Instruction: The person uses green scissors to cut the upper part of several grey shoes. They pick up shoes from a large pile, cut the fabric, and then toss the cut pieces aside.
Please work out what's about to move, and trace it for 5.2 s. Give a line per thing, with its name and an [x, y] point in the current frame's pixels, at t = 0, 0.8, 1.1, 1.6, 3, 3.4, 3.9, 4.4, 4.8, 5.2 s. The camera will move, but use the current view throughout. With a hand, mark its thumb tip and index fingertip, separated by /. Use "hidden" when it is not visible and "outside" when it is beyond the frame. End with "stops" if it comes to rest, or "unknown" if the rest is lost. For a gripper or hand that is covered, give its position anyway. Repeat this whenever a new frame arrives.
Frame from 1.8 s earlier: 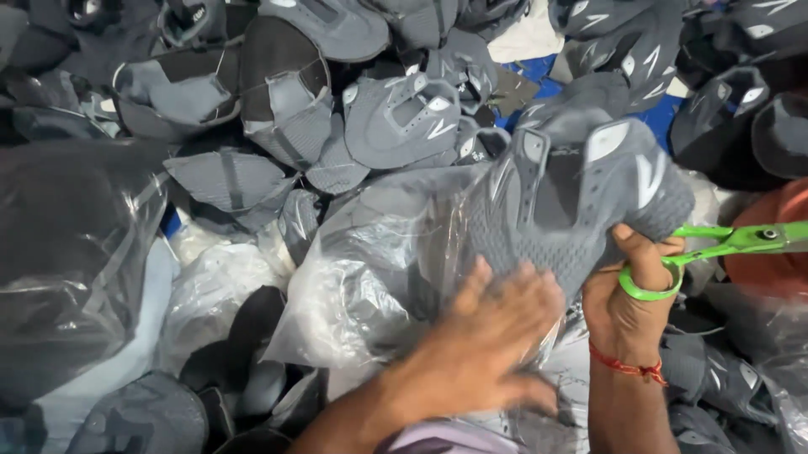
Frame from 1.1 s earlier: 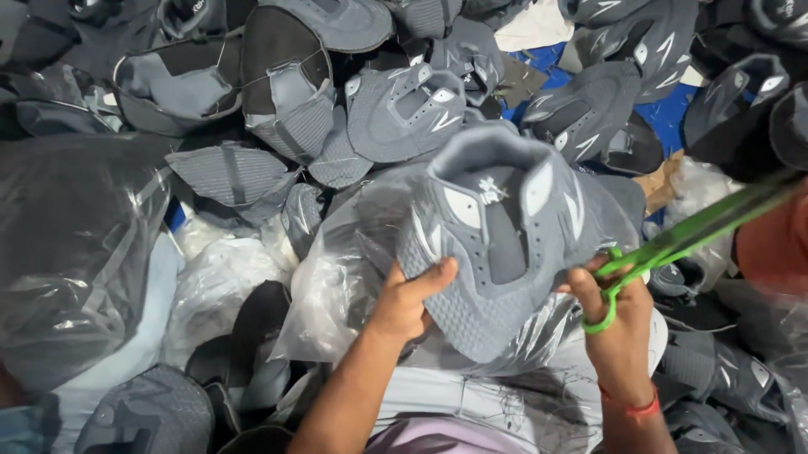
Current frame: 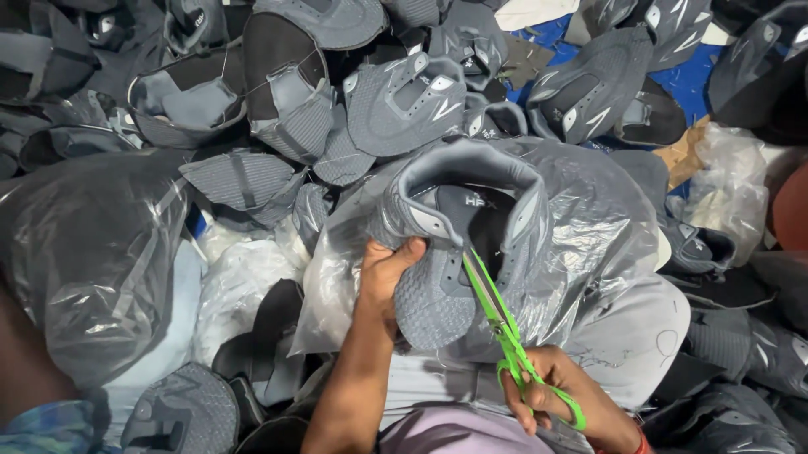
green scissors: [508, 335] [530, 317] [544, 308] [537, 310] [535, 309] [529, 314] [525, 317] [534, 319] [555, 306] [651, 301]
grey shoe upper: [457, 240] [443, 223] [432, 244] [433, 245] [444, 239] [433, 226] [440, 230] [446, 226] [484, 238] [519, 299]
left hand: [420, 244]/[423, 218] [400, 220]/[407, 195] [385, 209]/[393, 187] [386, 212]/[392, 189] [401, 215]/[405, 189] [402, 221]/[392, 193] [415, 233]/[400, 201] [417, 234]/[403, 204] [445, 251]/[446, 226] [481, 258]/[475, 245]
right hand: [535, 392]/[528, 411] [508, 370]/[525, 370] [528, 350]/[566, 342] [524, 347]/[588, 353] [521, 356]/[573, 355] [517, 359]/[572, 357] [504, 365]/[559, 352] [513, 360]/[557, 359] [539, 341]/[562, 352] [613, 326]/[586, 289]

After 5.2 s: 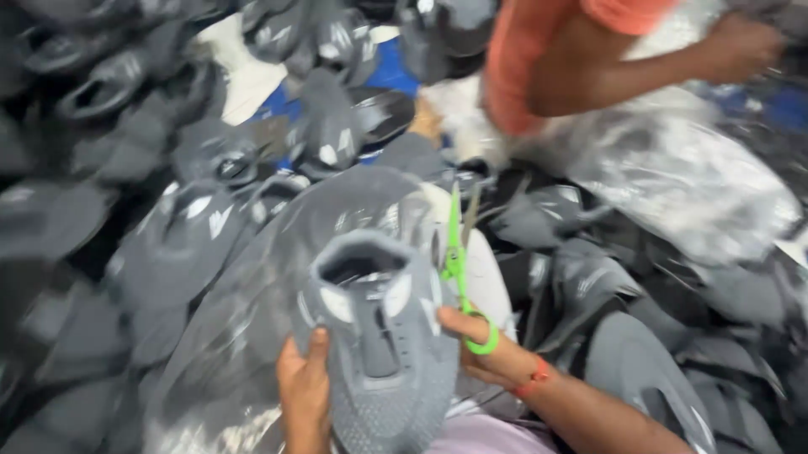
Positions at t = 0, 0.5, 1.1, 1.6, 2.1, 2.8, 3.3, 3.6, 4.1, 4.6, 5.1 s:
green scissors: [456, 262] [510, 252] [573, 236] [526, 244] [547, 231] [457, 325] [456, 321] [458, 316] [458, 307] [459, 297] [385, 294]
grey shoe upper: [376, 334] [435, 307] [470, 262] [426, 322] [403, 326] [362, 319] [360, 326] [345, 325] [341, 325] [322, 333] [218, 377]
left hand: [324, 326]/[322, 314] [473, 395]/[443, 343] [436, 342]/[414, 295] [395, 313]/[345, 260] [377, 314]/[336, 272] [306, 306]/[292, 282] [304, 314]/[283, 287] [288, 318]/[265, 290] [289, 319]/[260, 291] [258, 329]/[237, 301] [142, 398]/[113, 385]
right hand: [440, 306]/[417, 285] [459, 291]/[440, 283] [514, 268]/[494, 247] [480, 313]/[456, 279] [476, 273]/[485, 272] [459, 395]/[467, 353] [456, 379]/[471, 360] [457, 387]/[467, 354] [461, 372]/[469, 346] [458, 359]/[471, 338] [396, 366]/[403, 338]

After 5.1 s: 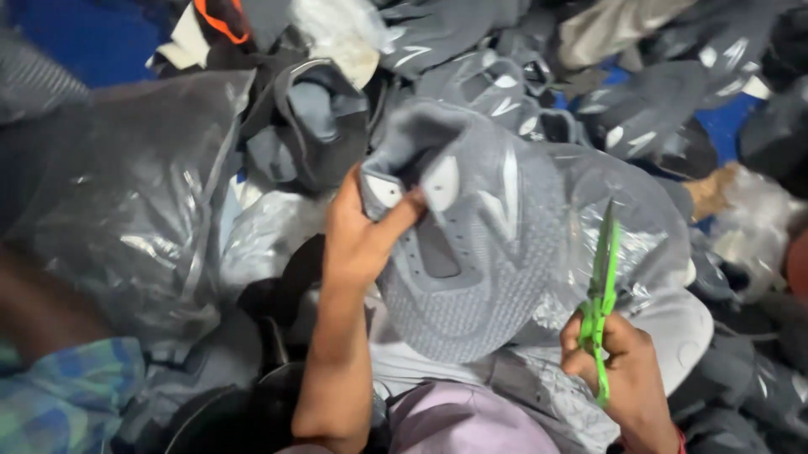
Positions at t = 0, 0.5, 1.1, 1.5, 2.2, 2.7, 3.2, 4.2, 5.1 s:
green scissors: [601, 303] [552, 139] [517, 97] [548, 112] [479, 208] [478, 200] [493, 192] [598, 138] [563, 183]
grey shoe upper: [461, 233] [445, 176] [427, 150] [408, 164] [356, 155] [365, 147] [386, 134] [484, 177] [401, 117]
left hand: [416, 195]/[394, 163] [415, 169]/[336, 115] [352, 183]/[336, 129] [353, 173]/[340, 146] [323, 173]/[291, 133] [335, 163]/[302, 122] [399, 178]/[319, 142] [402, 156]/[404, 134] [416, 197]/[405, 180]
right hand: [555, 360]/[569, 344] [474, 207]/[477, 161] [470, 176]/[467, 137] [517, 169]/[526, 157] [508, 270]/[495, 256] [498, 255]/[497, 251] [472, 245]/[526, 214] [581, 223]/[569, 219] [508, 221]/[509, 204]

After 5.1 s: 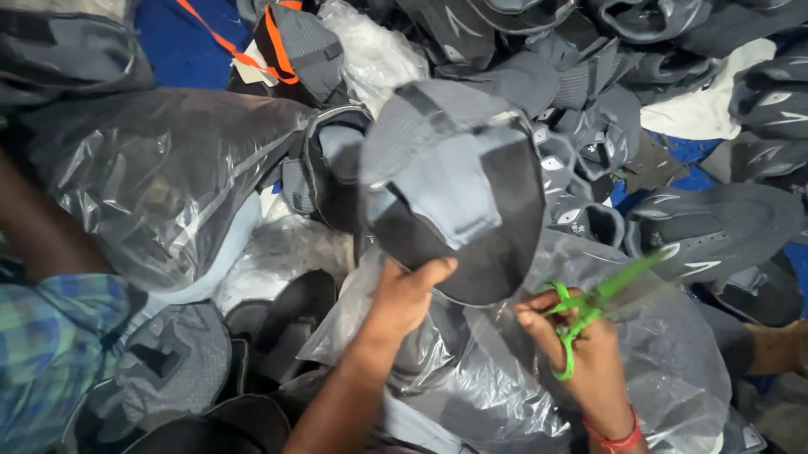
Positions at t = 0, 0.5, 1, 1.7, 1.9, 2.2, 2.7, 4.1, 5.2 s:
green scissors: [593, 304] [516, 283] [514, 279] [504, 291] [494, 291] [494, 290] [512, 277] [555, 256] [717, 255]
grey shoe upper: [454, 192] [409, 173] [412, 181] [395, 170] [397, 171] [403, 172] [412, 178] [458, 330] [426, 334]
left hand: [447, 267]/[442, 249] [433, 255]/[432, 257] [447, 261]/[445, 271] [414, 237]/[418, 231] [415, 241]/[417, 225] [425, 246]/[429, 234] [419, 244]/[422, 251] [401, 246]/[447, 249] [358, 292]/[388, 289]
right hand: [528, 322]/[534, 305] [496, 319]/[546, 323] [493, 316]/[542, 325] [482, 331]/[537, 328] [474, 333]/[524, 328] [476, 332]/[523, 326] [487, 319]/[524, 318] [529, 322]/[522, 286] [607, 286]/[629, 277]

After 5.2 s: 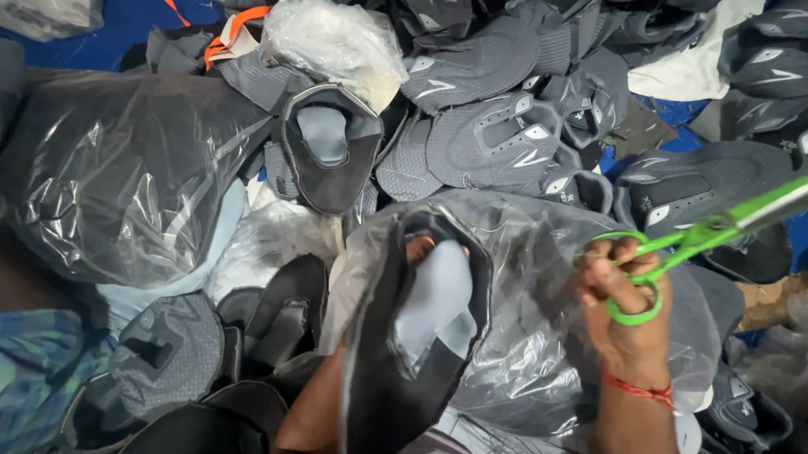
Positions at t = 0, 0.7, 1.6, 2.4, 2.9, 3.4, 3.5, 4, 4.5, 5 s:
green scissors: [710, 232] [599, 248] [490, 262] [497, 260] [557, 209] [548, 219] [546, 219] [560, 237] [641, 255] [644, 262]
grey shoe upper: [417, 322] [467, 314] [368, 301] [356, 285] [698, 317] hidden hidden hidden hidden hidden
grey shoe upper: [331, 146] [331, 146] [331, 146] [331, 146] [331, 146] [331, 146] [331, 146] [452, 95] [593, 204] [561, 240]
left hand: [345, 283]/[375, 278] [344, 275]/[367, 268] [310, 274]/[326, 262] [323, 221]/[336, 207] [409, 192]/[373, 168] [333, 137]/[274, 120] [317, 147]/[257, 132] [393, 168]/[403, 161] [556, 320]/[569, 269] [489, 248]/[476, 207]
right hand: [597, 269]/[618, 258] [522, 275]/[543, 272] [468, 311]/[523, 281] [477, 301]/[523, 291] [535, 250]/[526, 270] [530, 250]/[522, 270] [526, 254]/[521, 274] [521, 271]/[517, 276] [559, 280]/[553, 261] [541, 304]/[550, 264]

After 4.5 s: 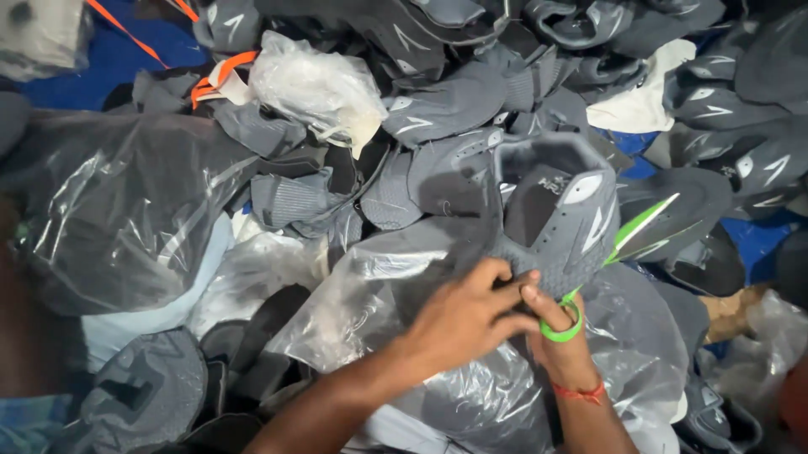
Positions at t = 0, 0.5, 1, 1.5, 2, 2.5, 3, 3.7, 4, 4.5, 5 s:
green scissors: [603, 261] [606, 267] [532, 296] [587, 255] [604, 249] [616, 316] [636, 278] [505, 281] [506, 282] [499, 280] [497, 279]
grey shoe upper: [549, 214] [527, 249] [475, 270] [496, 233] [513, 238] [475, 278] [446, 228] [381, 216] [382, 212] [390, 227] [392, 228]
left hand: [529, 327]/[536, 277] [464, 264]/[450, 227] [464, 227]/[448, 202] [520, 330]/[533, 291] [475, 305]/[482, 279] [465, 293]/[473, 281] [444, 272]/[448, 265] [372, 252]/[366, 225] [379, 254]/[369, 221] [381, 252]/[380, 227] [383, 256]/[382, 233]
right hand: [532, 290]/[526, 273] [517, 314]/[522, 275] [486, 337]/[483, 326] [522, 298]/[524, 307] [540, 317]/[533, 292] [520, 299]/[553, 296] [536, 294]/[562, 287] [499, 316]/[538, 299] [499, 316]/[536, 304] [491, 318]/[529, 299] [489, 314]/[527, 300]

